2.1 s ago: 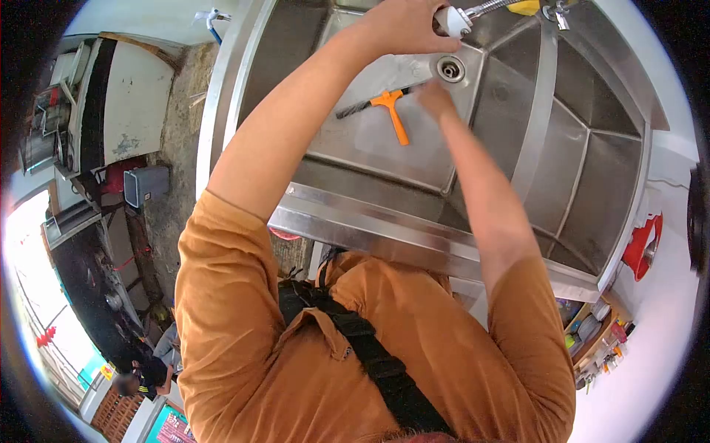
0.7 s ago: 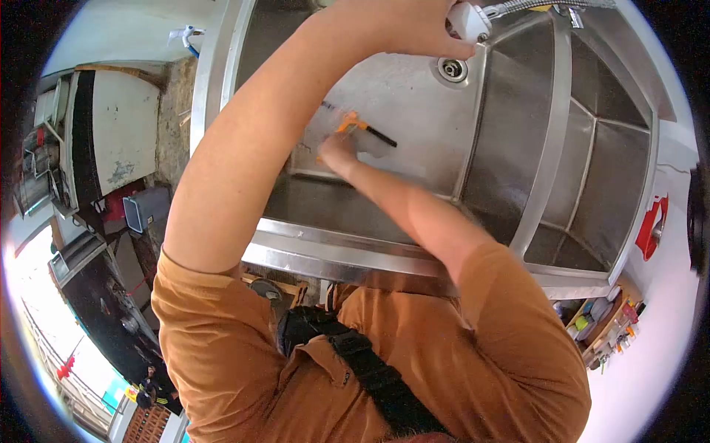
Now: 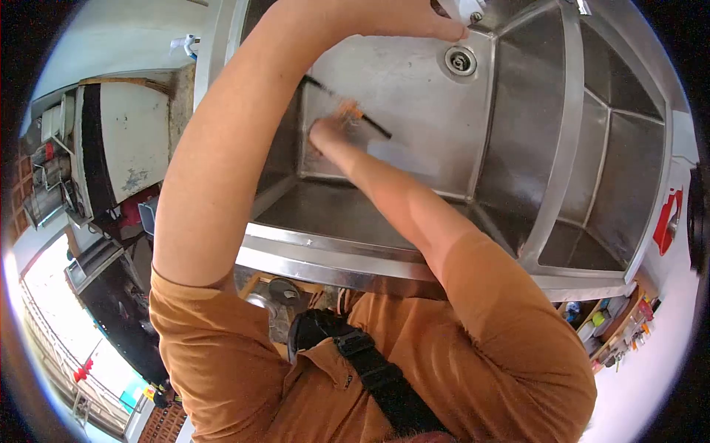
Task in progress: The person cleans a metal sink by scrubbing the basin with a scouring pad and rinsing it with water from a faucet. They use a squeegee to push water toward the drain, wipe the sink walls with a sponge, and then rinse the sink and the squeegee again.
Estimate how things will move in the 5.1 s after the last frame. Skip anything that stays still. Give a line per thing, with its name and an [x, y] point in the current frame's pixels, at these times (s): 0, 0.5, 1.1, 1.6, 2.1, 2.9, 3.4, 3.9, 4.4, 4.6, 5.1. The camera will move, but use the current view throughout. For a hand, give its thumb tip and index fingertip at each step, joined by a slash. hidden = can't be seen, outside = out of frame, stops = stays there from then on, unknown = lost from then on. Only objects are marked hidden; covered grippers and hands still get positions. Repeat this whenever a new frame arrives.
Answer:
orange squeegee with black blade: [349, 110] [354, 81] [415, 84] [427, 106] stops
flexible faucet with white spray head: [467, 9] outside [456, 10] [493, 56] [520, 90] [477, 11] [561, 129] [559, 121] [551, 77] [547, 71] [547, 77]
left hand: [461, 23]/outside [441, 2]/outside [466, 31]/outside [507, 87]/[476, 44] [490, 79]/[504, 81] [345, 86]/[360, 102] [469, 156]/[463, 163] [489, 168]/[478, 168] [437, 135]/[427, 139] [428, 137]/[417, 142] [439, 139]/[421, 132]
right hand: [311, 122]/[316, 120] [318, 98]/[323, 92] [392, 92]/[407, 95] [425, 110]/[438, 110] [489, 84]/[471, 80] outside/[478, 3] [564, 112]/[560, 117] [555, 107]/[565, 104] [535, 67]/[558, 65] [530, 60]/[553, 59] [531, 69]/[553, 71]

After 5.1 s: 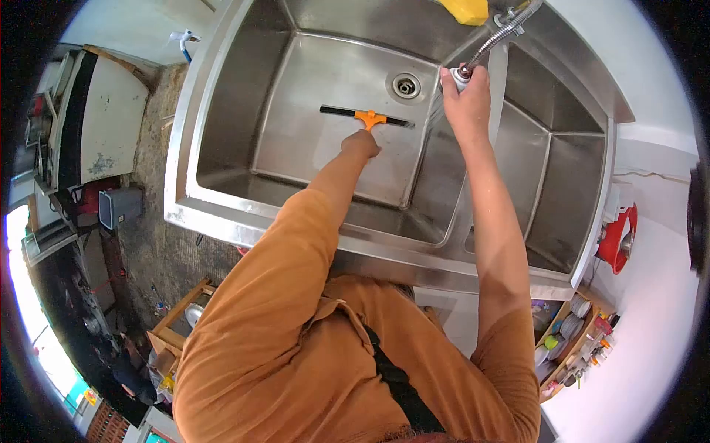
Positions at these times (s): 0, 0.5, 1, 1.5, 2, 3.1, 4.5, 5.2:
orange squeegee with black blade: [369, 120] [365, 140] [391, 96] [424, 99] [354, 78] [388, 109] [289, 115] [304, 116]
flexible faucet with white spray head: [458, 76] [467, 77] [464, 84] [461, 90] [455, 85] [438, 75] [439, 83] [439, 83]
left hand: [377, 148]/[363, 143] [355, 163]/[345, 153] [384, 103]/[378, 95] [412, 98]/[411, 95] [339, 83]/[343, 77] [395, 111]/[403, 110] [285, 129]/[285, 138] [293, 129]/[292, 142]
right hand: [443, 70]/[464, 73] [452, 70]/[472, 73] [452, 73]/[470, 75] [452, 78]/[469, 81] [446, 73]/[463, 77] [431, 61]/[446, 63] [389, 155]/[393, 160] [407, 104]/[399, 102]

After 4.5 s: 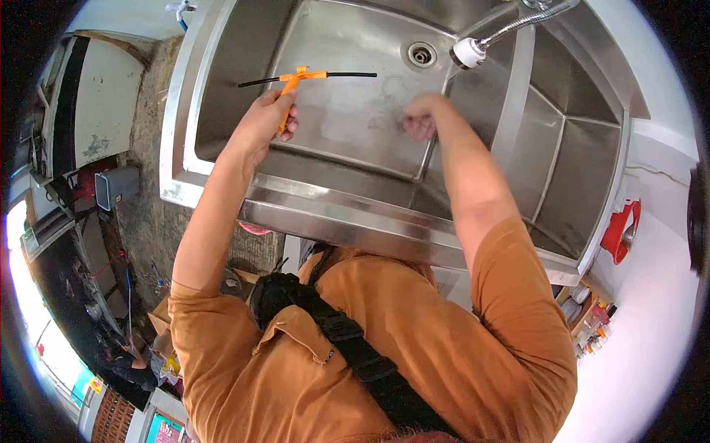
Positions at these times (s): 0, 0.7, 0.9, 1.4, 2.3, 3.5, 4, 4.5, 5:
orange squeegee with black blade: [300, 78] [320, 78] [330, 83] [323, 100] [292, 96] stops
steel wool scouring pad: hidden [504, 168] [497, 159] [486, 146] [431, 77] hidden outside outside outside
left hand: [296, 93]/[296, 102] [306, 92]/[303, 106] [317, 97]/[313, 108] [314, 122]/[310, 132] [286, 132]/[286, 128] [282, 136]/[278, 127] [281, 136]/[276, 126] [285, 136]/[283, 128] [285, 136]/[282, 127]
right hand: [404, 125]/[408, 130] [429, 72]/[420, 69] [496, 95]/[485, 95] [467, 146]/[480, 145] [430, 68]/[429, 65] unknown

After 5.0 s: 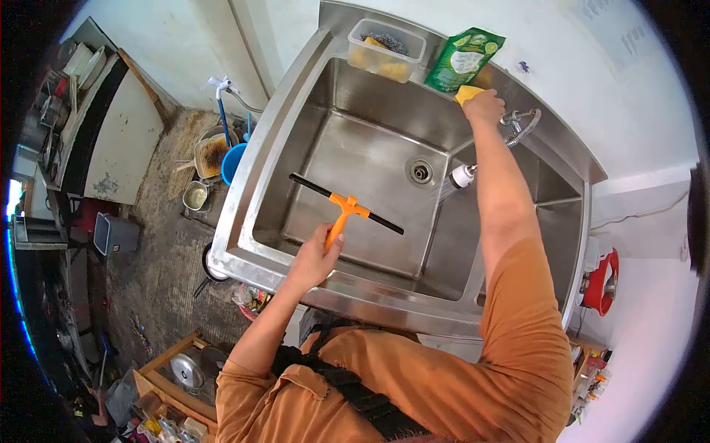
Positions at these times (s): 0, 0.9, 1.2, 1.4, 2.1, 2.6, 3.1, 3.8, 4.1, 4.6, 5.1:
orange squeegee with black blade: [348, 207] [346, 207] [349, 207] [349, 208] [388, 173] [374, 199] [366, 201] stops
flexible faucet with white spray head: [463, 176] [463, 176] [463, 176] [463, 176] [463, 176] [473, 187] [476, 111] [479, 82] [477, 78] [476, 71] [478, 78]
yellow sponge: [469, 95] [392, 40] [400, 48] stops
left hand: [341, 237]/[334, 229] [340, 235]/[331, 224] [342, 236]/[335, 227] [344, 233]/[336, 228] [382, 192]/[370, 184] [366, 219]/[357, 212] [358, 222]/[350, 218] stops
right hand: [472, 98]/[492, 96] [390, 47]/[403, 33] [390, 68]/[398, 65] [413, 149]/[411, 151] [451, 196]/[461, 194] [478, 197]/[480, 179] [476, 120]/[488, 115] [477, 81]/[492, 76] [476, 78]/[493, 77] [478, 71]/[493, 76] [486, 81]/[495, 82]

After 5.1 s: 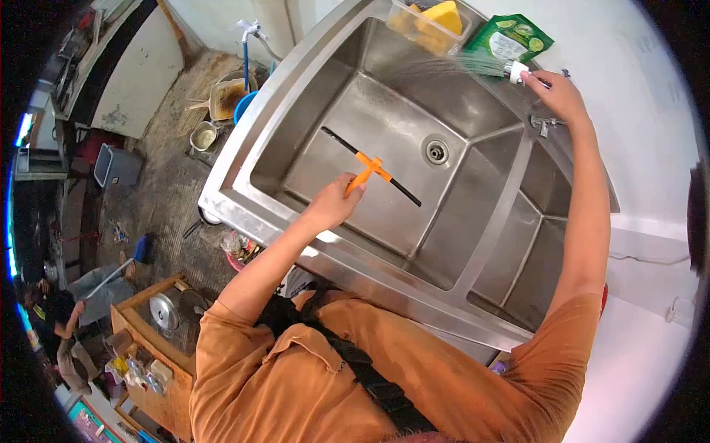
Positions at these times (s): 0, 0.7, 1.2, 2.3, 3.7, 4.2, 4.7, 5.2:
orange squeegee with black blade: [373, 167] [373, 171] [373, 162] [379, 167] [484, 255] [554, 196] [555, 216] [539, 217]
flexible faucet with white spray head: [517, 72] [477, 139] [474, 148] stops
left hand: [363, 185]/[354, 180] [366, 184]/[353, 182] [365, 170]/[353, 171] [364, 185]/[353, 182] [465, 297]/[463, 265] [475, 308]/[476, 288] [454, 295]/[449, 286] [448, 297]/[444, 291]
right hand: [526, 76]/[533, 81] [506, 141]/[513, 137] [417, 184]/[416, 184] [442, 144]/[439, 142] [471, 284]/[456, 275] [547, 200]/[541, 204] [559, 219]/[551, 224] [534, 226]/[533, 226]

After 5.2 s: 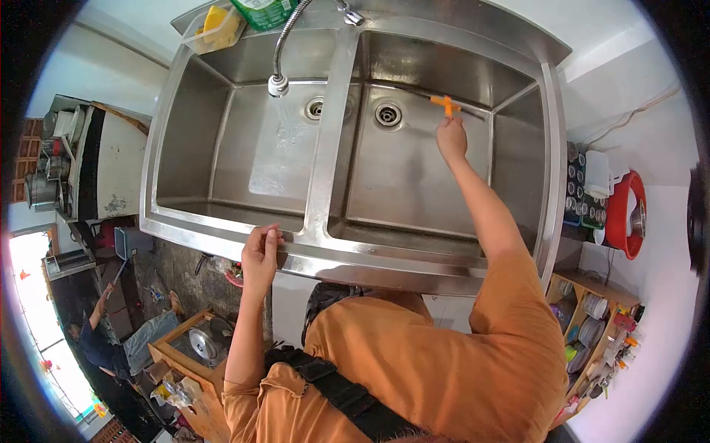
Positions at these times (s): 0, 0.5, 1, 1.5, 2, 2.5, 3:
orange squeegee with black blade: [447, 105] [433, 26] [429, 27] [428, 26] [421, 25] stops
left hand: [273, 232]/[277, 228] [273, 230]/[277, 228] [272, 226]/[278, 225] [274, 225]/[278, 224] [264, 228]/[271, 226] [254, 245]/[261, 240] [261, 250]/[267, 243]
right hand: [444, 118]/[451, 120] [424, 45]/[432, 48] [418, 43]/[436, 45] [415, 44]/[434, 43] [349, 27]/[361, 15] [352, 16]/[364, 17] [347, 18]/[363, 14]

